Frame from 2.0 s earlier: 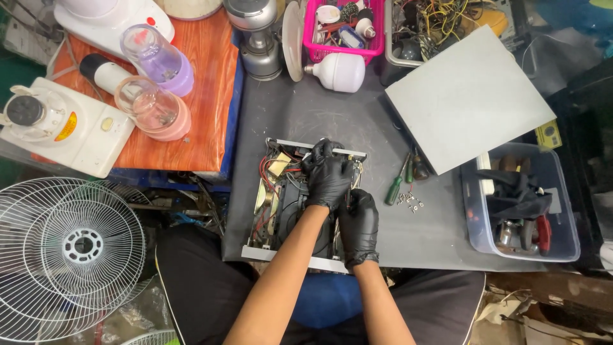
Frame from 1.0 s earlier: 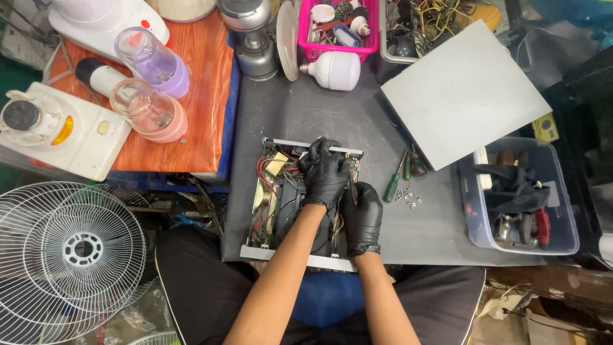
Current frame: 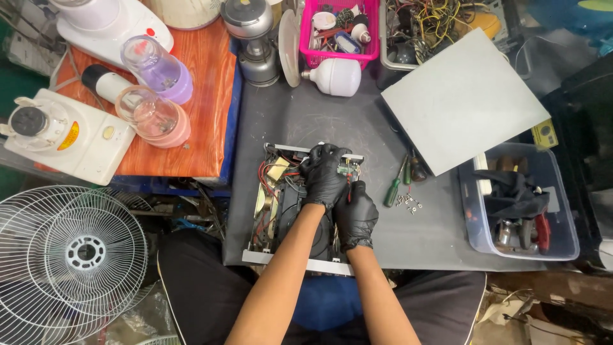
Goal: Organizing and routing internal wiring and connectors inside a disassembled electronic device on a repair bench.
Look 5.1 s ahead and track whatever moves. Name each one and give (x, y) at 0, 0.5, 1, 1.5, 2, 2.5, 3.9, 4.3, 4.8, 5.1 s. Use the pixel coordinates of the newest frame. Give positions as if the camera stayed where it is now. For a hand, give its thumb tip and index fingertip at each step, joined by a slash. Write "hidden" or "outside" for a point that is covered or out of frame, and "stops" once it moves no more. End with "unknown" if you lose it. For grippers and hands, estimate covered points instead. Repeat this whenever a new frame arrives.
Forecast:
left hand: (338, 177)/(349, 156) (348, 173)/(350, 156) (343, 172)/(351, 154) (341, 165)/(348, 157) stops

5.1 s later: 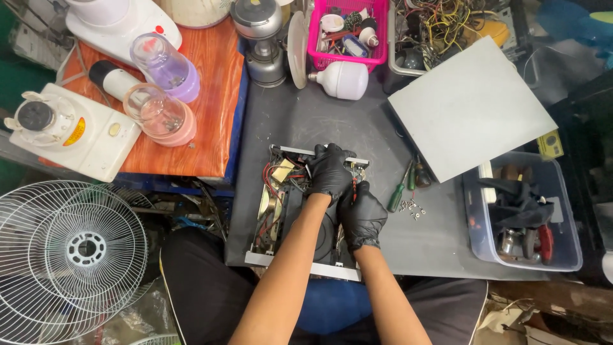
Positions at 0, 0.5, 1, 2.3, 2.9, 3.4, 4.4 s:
small red-handled screwdriver: (354, 192) (354, 189) (354, 190) (354, 193) (365, 193) (376, 196) hidden
left hand: (346, 171)/(355, 161) (348, 172)/(355, 161) (346, 171)/(355, 161) (349, 171)/(354, 160) (349, 166)/(355, 160) (349, 166)/(357, 161) (348, 175)/(347, 173)
right hand: (353, 188)/(357, 194) (351, 191)/(356, 193) (351, 188)/(355, 192) (354, 190)/(355, 195) (363, 191)/(364, 197) (375, 201)/(379, 198) (358, 175)/(356, 170)

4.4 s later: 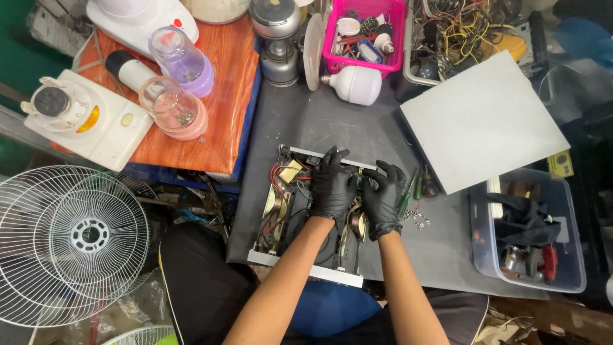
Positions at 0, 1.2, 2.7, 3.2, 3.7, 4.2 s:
open DVD player chassis: (314, 214) (314, 214) (309, 209) (314, 203) (312, 198) (312, 197)
left hand: (356, 179)/(355, 177) (334, 187)/(336, 173) (290, 177)/(279, 166) (314, 171)/(303, 149) (374, 215)/(370, 201) (365, 217)/(369, 204)
right hand: (365, 179)/(363, 175) (368, 188)/(378, 168) (382, 197)/(378, 193) (381, 208)/(381, 202) (380, 207)/(381, 201) (381, 205)/(379, 196)

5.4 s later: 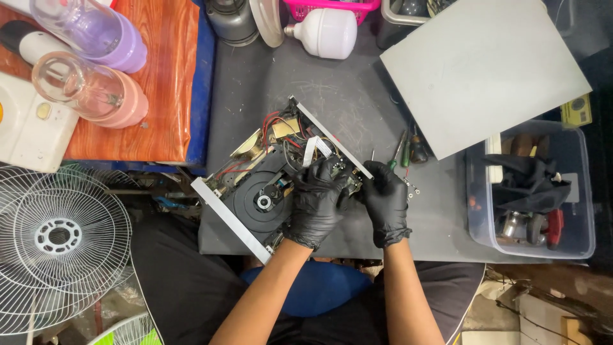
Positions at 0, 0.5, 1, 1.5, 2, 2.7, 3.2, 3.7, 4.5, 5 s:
open DVD player chassis: (283, 179) (283, 179) (282, 179) (282, 180) (281, 180) (281, 183) (282, 189) (285, 183) (288, 165) (285, 165)
left hand: (350, 191)/(351, 174) (346, 193)/(351, 169) (349, 192)/(347, 174) (343, 193)/(346, 174) (346, 192)/(353, 174) (345, 190)/(345, 169) (246, 202)/(228, 178) (235, 201)/(225, 166) (238, 170)/(237, 134) (257, 189)/(242, 155)
right hand: (363, 176)/(365, 167) (362, 172)/(363, 163) (355, 168)/(359, 163) (354, 168)/(356, 163) (358, 175)/(358, 165) (368, 178)/(359, 169) (361, 180)/(359, 161) (365, 189)/(361, 173) (358, 188)/(364, 174) (355, 186)/(361, 173)

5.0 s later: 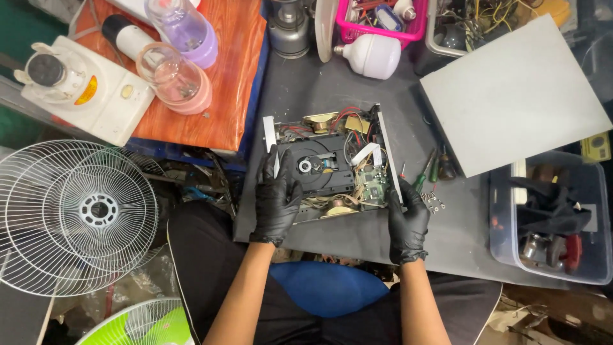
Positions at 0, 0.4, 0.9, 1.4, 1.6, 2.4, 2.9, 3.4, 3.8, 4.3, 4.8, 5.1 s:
open DVD player chassis: (328, 165) (328, 165) (329, 165) (331, 163) (331, 162) (329, 173) (329, 172) (329, 172) (329, 173) (339, 167) (347, 164) (346, 166)
left hand: (299, 184)/(291, 151) (296, 186)/(280, 150) (287, 179)/(258, 160) (292, 171)/(270, 144) (292, 172)/(271, 146) (294, 194)/(259, 164) (286, 164)/(261, 128) (290, 170)/(263, 139) (296, 184)/(259, 165) (297, 169)/(266, 141) (311, 160)/(290, 133) (316, 168)/(293, 135)
right hand: (390, 191)/(396, 180) (390, 188)/(395, 179) (386, 182)/(396, 163) (386, 181)/(389, 167) (386, 184)/(390, 170) (392, 184)/(402, 169) (400, 190)/(401, 165) (400, 189)/(404, 171) (388, 168)/(391, 158) (395, 180)/(399, 165) (401, 187)/(409, 175) (394, 190)/(414, 170)

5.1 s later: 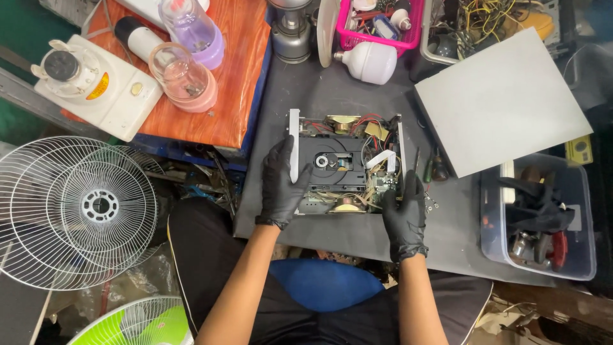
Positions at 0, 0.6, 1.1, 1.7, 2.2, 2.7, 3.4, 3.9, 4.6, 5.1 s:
left hand: (315, 165)/(294, 133) (386, 205)/(385, 178) (410, 220)/(428, 189) (404, 221)/(428, 188) stops
right hand: (389, 188)/(408, 170) (402, 199)/(415, 171) (426, 205)/(430, 200) (442, 199)/(445, 198) (455, 208)/(455, 209) (455, 203)/(457, 203) (423, 205)/(426, 203) (425, 204)/(425, 198) (421, 207)/(421, 202) (422, 206)/(424, 204)

